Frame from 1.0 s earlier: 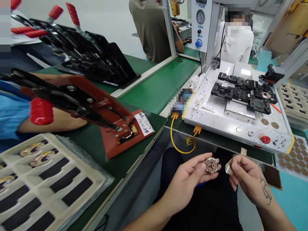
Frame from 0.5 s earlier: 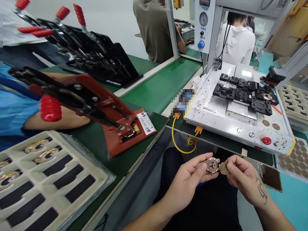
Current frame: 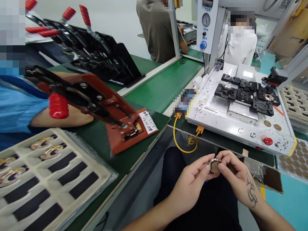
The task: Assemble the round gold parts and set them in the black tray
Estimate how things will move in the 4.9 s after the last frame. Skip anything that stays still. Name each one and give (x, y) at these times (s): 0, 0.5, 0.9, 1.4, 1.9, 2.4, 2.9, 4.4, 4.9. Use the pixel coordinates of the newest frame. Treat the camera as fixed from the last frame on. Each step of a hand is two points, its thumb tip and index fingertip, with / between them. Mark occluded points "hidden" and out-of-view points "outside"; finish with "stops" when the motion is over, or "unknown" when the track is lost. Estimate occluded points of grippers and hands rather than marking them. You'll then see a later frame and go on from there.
round gold watch case: (215, 166) (216, 166) (215, 164) (207, 160) (201, 161) (195, 166) (150, 178) hidden (89, 146)
thin brown-backed metal disc: (215, 167) (216, 167) (215, 165) (207, 158) (202, 158) (199, 161) (182, 144) hidden hidden
round gold watch case with brown disc: (131, 135) (131, 135) (131, 135) (131, 135) (131, 135) (131, 135) (131, 135) (28, 167) outside
left hand: (212, 166)/(218, 155) (214, 166)/(219, 156) (214, 169)/(217, 156) (208, 161)/(206, 158) (206, 162)/(203, 160) (202, 162)/(200, 161) (83, 106)/(71, 132) (36, 175)/(46, 162) outside
right hand: (219, 163)/(221, 171) (219, 164)/(222, 171) (217, 165)/(219, 163) (209, 158)/(208, 159) (203, 159)/(204, 162) (200, 168)/(194, 157) (185, 152)/(177, 144) unknown

